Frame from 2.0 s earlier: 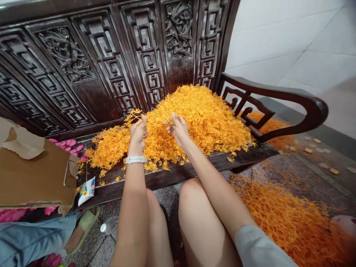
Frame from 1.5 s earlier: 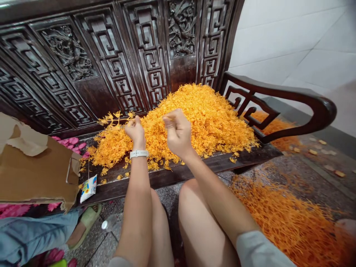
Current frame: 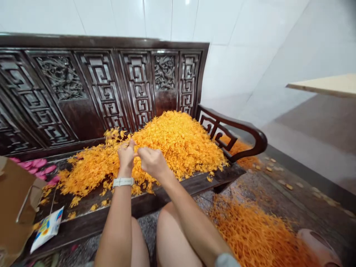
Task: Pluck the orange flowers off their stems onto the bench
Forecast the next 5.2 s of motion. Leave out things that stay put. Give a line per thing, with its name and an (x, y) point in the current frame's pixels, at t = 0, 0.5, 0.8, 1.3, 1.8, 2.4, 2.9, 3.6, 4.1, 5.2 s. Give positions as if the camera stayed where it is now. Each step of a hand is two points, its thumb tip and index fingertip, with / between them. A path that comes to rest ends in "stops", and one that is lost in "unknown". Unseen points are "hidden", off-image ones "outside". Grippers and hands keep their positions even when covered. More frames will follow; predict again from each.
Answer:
orange flower sprig: (122, 147) (105, 142) (141, 145) (156, 162) (161, 173) (157, 163) (100, 125) (130, 151) (142, 162) (118, 133)
right hand: (141, 153)/(138, 158) (183, 140)/(170, 140) (156, 138)/(155, 138) (159, 136)/(156, 141) (157, 135)/(157, 143) (169, 134)/(167, 145) (168, 134)/(167, 147) (155, 140)/(156, 149) (158, 137)/(146, 149) (156, 143)/(156, 147)

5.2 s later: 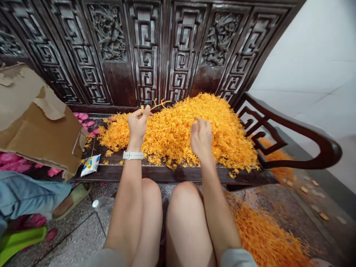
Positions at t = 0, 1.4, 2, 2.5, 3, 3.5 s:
left hand: (147, 103)/(148, 117) (138, 140)/(136, 137) (127, 137)/(125, 128) (127, 140)/(123, 129) (128, 141)/(124, 127) (128, 142)/(114, 131)
right hand: (193, 125)/(190, 129) (194, 189)/(190, 176) (134, 138)/(137, 141) (145, 124)/(148, 137) (178, 123)/(178, 133) (210, 118)/(201, 124)

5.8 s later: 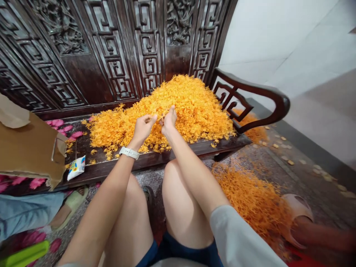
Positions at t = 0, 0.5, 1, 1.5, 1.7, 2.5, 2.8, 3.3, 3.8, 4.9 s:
orange flower sprig: (159, 120) (131, 96) (112, 99) (139, 115) (151, 118) (150, 120) (123, 112) (158, 119) (157, 119) (120, 99)
left hand: (156, 115)/(155, 123) (141, 109)/(141, 113) (121, 106)/(124, 114) (142, 111)/(142, 115) (150, 113)/(151, 117) (145, 113)/(146, 119) (137, 115)/(136, 121) (146, 113)/(146, 118) (154, 117)/(151, 122) (131, 107)/(132, 114)
right hand: (175, 104)/(168, 110) (151, 101)/(152, 110) (172, 96)/(170, 104) (150, 119)/(155, 107) (151, 117)/(153, 115) (160, 108)/(163, 117) (164, 103)/(166, 113) (169, 107)/(169, 115) (159, 109)/(159, 117) (172, 111)/(169, 116)

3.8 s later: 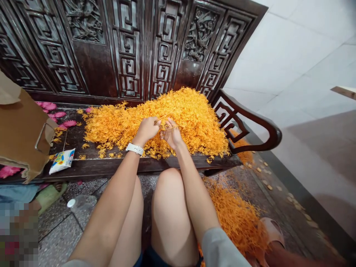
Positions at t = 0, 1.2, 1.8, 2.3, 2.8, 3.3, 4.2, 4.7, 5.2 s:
orange flower sprig: (162, 126) (128, 98) (157, 129) (153, 126) (122, 104) (133, 98) (155, 124) (166, 130) (156, 121)
left hand: (159, 122)/(155, 127) (137, 107)/(137, 115) (156, 117)/(150, 125) (150, 113)/(147, 121) (132, 104)/(133, 111) (137, 105)/(138, 113) (152, 114)/(150, 118) (166, 133)/(162, 132) (155, 117)/(154, 121)
right hand: (167, 116)/(163, 124) (180, 122)/(176, 126) (157, 121)/(159, 127) (157, 124)/(161, 128) (178, 118)/(172, 123) (167, 113)/(160, 118) (168, 119)/(172, 114) (175, 116)/(174, 120) unknown

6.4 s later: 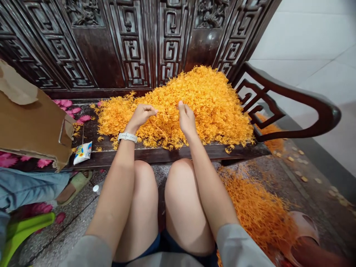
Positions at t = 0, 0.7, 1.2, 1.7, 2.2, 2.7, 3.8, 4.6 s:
orange flower sprig: (161, 126) (155, 135) (159, 116) (161, 116) (163, 121) (170, 113) (166, 113) (171, 113)
left hand: (158, 112)/(156, 117) (167, 122)/(158, 124) (162, 113)/(160, 115) (159, 108)/(159, 112) (165, 109)/(159, 117) (168, 107)/(168, 113) (160, 109)/(159, 113) unknown

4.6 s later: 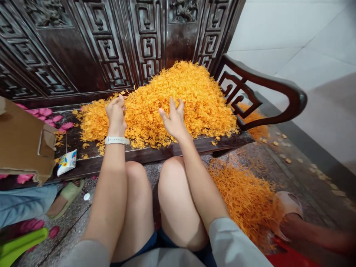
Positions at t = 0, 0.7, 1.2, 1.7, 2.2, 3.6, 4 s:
orange flower sprig: (153, 111) (157, 110) (166, 107) (163, 108) (160, 114) (114, 88) (118, 94)
right hand: (159, 107)/(167, 94) (157, 107)/(159, 116) (179, 96)/(176, 108) (181, 97)/(176, 99) (162, 102)/(163, 107) (119, 139)/(137, 145) (163, 108)/(175, 98)

